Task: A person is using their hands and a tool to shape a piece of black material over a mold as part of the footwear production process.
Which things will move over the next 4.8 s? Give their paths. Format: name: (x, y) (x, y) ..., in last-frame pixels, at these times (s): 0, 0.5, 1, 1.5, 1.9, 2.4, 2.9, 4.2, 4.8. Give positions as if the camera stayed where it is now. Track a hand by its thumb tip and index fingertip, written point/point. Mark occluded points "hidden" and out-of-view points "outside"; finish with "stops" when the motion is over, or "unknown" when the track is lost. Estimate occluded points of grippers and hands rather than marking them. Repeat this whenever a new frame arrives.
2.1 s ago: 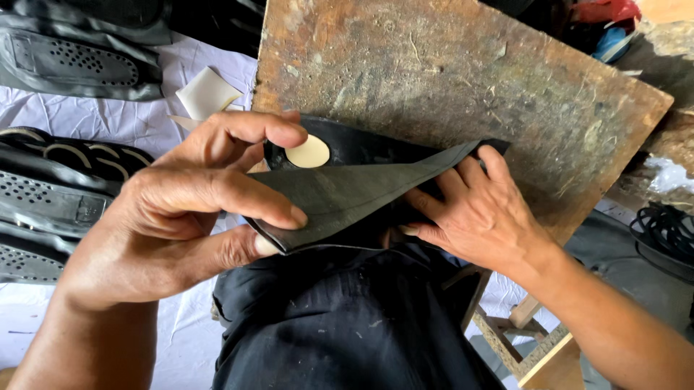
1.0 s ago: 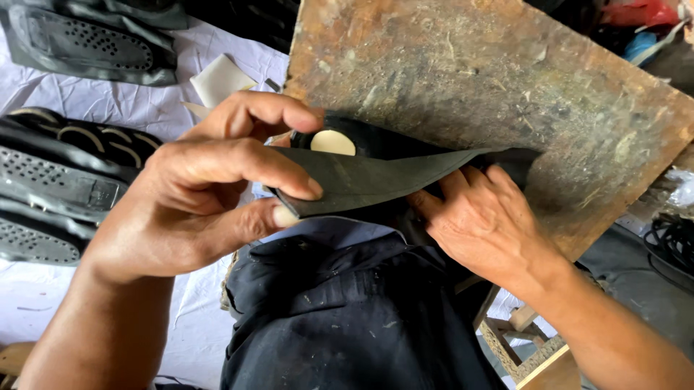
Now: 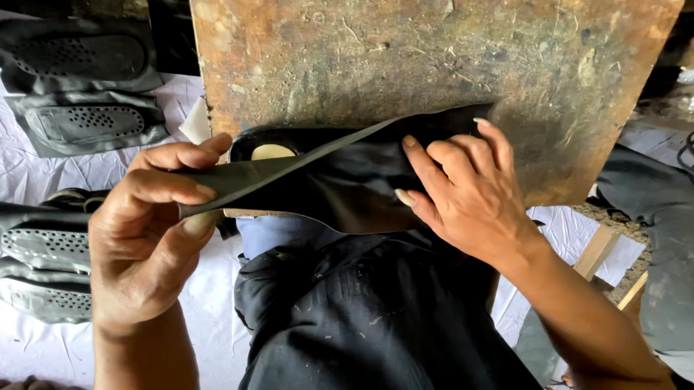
black leather sheet: (352, 173) (354, 171) (346, 179) (312, 180) (296, 186) (291, 190) (310, 179) (313, 199) (325, 185)
left hand: (199, 216)/(202, 199) (216, 232)/(214, 222) (204, 228)/(204, 216) (191, 231)/(192, 221) (181, 236)/(184, 224) (182, 236)/(183, 222) (201, 225)/(196, 213) (189, 217)/(184, 212) (189, 209)/(186, 200)
right hand: (397, 191)/(408, 141) (363, 199)/(389, 137) (395, 184)/(416, 137) (349, 207)/(369, 146) (347, 220)/(361, 146) (338, 217)/(343, 147) (335, 214)/(316, 146) (353, 213)/(318, 199) (399, 222)/(379, 198)

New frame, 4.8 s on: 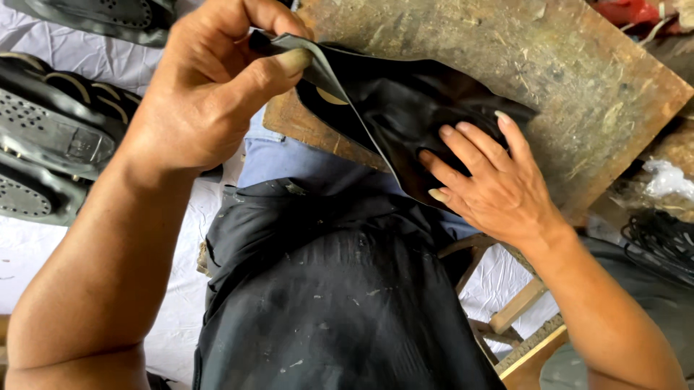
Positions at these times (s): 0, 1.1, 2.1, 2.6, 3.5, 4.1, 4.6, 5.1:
black leather sheet: (407, 108) (410, 111) (404, 100) (404, 106) (495, 161) (497, 157) (486, 154) (475, 156)
left hand: (298, 53)/(297, 44) (304, 56)/(297, 38) (295, 52)/(289, 39) (281, 61)/(276, 45) (414, 147)/(434, 140) (436, 196)/(451, 188) (412, 161)/(426, 156) (406, 155)/(417, 151)
right hand: (433, 186)/(426, 156) (420, 199)/(415, 165) (385, 183)/(389, 159) (330, 165)/(346, 126) (460, 200)/(467, 165) (517, 165)/(475, 172) (468, 167)/(451, 161) (456, 176)/(435, 151)

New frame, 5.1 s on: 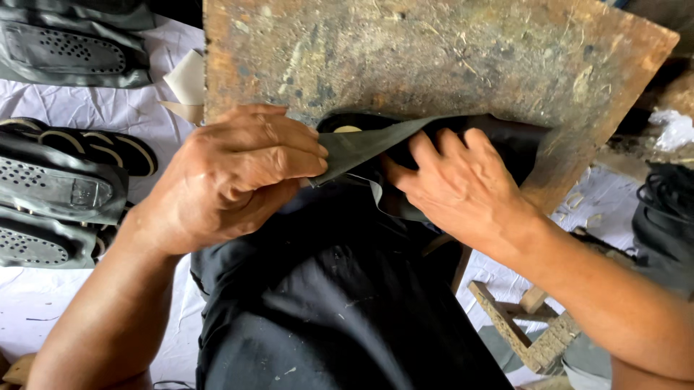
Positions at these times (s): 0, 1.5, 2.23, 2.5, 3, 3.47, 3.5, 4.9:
black leather sheet: (407, 157) (411, 148) (408, 150) (395, 154) (402, 153) (407, 148) (405, 148) (386, 149)
left hand: (309, 178)/(319, 172) (302, 172)/(316, 166) (299, 168)/(313, 162) (296, 169)/(309, 158) (299, 169)/(309, 160) (292, 166)/(301, 158) (293, 166)/(302, 158) (285, 171)/(292, 142)
right hand: (407, 175)/(381, 153) (399, 178)/(382, 160) (394, 180)/(379, 170) (395, 177)/(364, 158) (403, 177)/(389, 177) (388, 190)/(375, 156) (387, 192)/(377, 158) (363, 190)/(362, 156)

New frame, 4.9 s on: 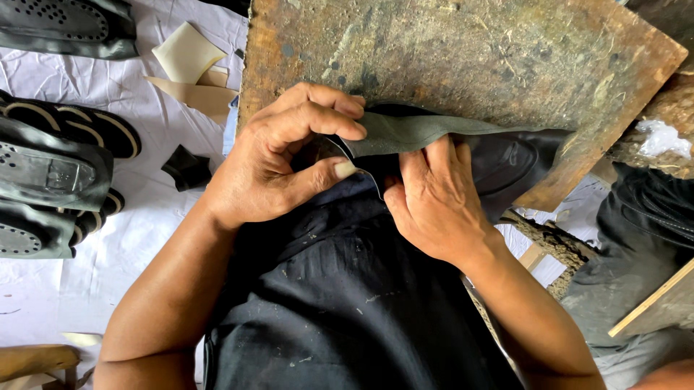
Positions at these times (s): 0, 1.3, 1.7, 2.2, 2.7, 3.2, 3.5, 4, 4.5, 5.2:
black leather sheet: (439, 146) (425, 143) (429, 147) (449, 160) (468, 164) (467, 165) (468, 163) (479, 158) (478, 152) (470, 148)
cobbler's hammer with wooden handle: hidden hidden hidden hidden (496, 226) (496, 226) (496, 226) (496, 226) (496, 226) (465, 243)
left hand: (349, 166)/(358, 135) (343, 167)/(352, 119) (346, 167)/(354, 119) (387, 150)/(403, 80) (399, 112)/(375, 119) (408, 128)/(384, 110) (419, 106)/(389, 112) (440, 110)/(402, 92) (439, 108)/(404, 84) (368, 112)/(338, 117)
right hand: (398, 185)/(400, 152) (415, 173)/(398, 131) (409, 176)/(394, 138) (437, 170)/(428, 146) (437, 172)/(428, 147) (433, 178)/(430, 149) (434, 177)/(433, 147) (445, 175)/(444, 153) (462, 170)/(458, 159) (462, 262)/(475, 250)

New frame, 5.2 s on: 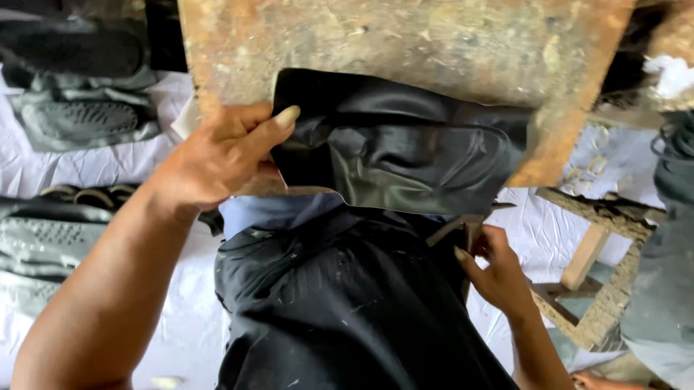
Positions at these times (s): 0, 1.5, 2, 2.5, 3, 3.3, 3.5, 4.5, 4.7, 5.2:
black leather sheet: (399, 143) (464, 132) (440, 107) (419, 105) (404, 121) (413, 118) (425, 121) (405, 116) (409, 110) (443, 127)
cobbler's hammer with wooden handle: (468, 233) (606, 223) (503, 159) (486, 140) (447, 108) (434, 160) (451, 149) (453, 110) (415, 146) (508, 165)
left hand: (297, 135)/(269, 147) (374, 151)/(376, 168) (359, 137)/(377, 149) (344, 134)/(371, 126) (343, 137)/(364, 155) (349, 144)/(356, 171) (350, 148)/(368, 167) (346, 134)/(354, 165) (343, 135)/(355, 166) (368, 144)/(364, 167)
right hand: (463, 252)/(475, 237) outside/(693, 183) (488, 113)/(486, 117) (457, 94)/(458, 99) (368, 115)/(374, 110) (351, 174)/(369, 167) (371, 154)/(373, 152) (384, 110)/(383, 102) (347, 139)/(345, 133) (489, 119)/(487, 118)

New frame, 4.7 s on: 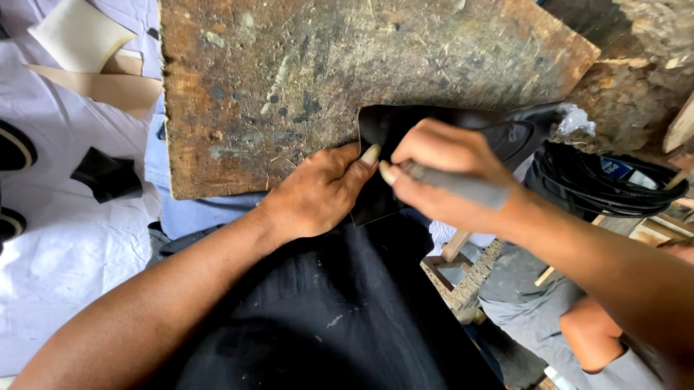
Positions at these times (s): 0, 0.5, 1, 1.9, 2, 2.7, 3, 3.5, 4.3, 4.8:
black leather sheet: (439, 141) (475, 172) (467, 169) (459, 168) (473, 175) (521, 187) (503, 165) (477, 118) (559, 172) (477, 197)
cobbler's hammer with wooden handle: (455, 190) (504, 211) (505, 189) (456, 187) (475, 199) (462, 256) (463, 258) (450, 237) stops
left hand: (374, 156)/(371, 185) (412, 178)/(384, 191) (382, 173)/(386, 184) (374, 173)/(362, 192) (381, 176)/(361, 197) (432, 185)/(431, 188) (382, 134)/(389, 128) (444, 226)/(413, 178) (529, 168)/(462, 195) (482, 152)/(481, 111)
right hand: (389, 168)/(392, 163) (511, 171)/(506, 168) (486, 166)/(486, 155) (391, 209)/(385, 207) (397, 212)/(400, 214) (438, 241)/(429, 234) (438, 257)/(451, 232) (450, 266)/(451, 244) (558, 197)/(554, 205) (488, 234)/(497, 216)

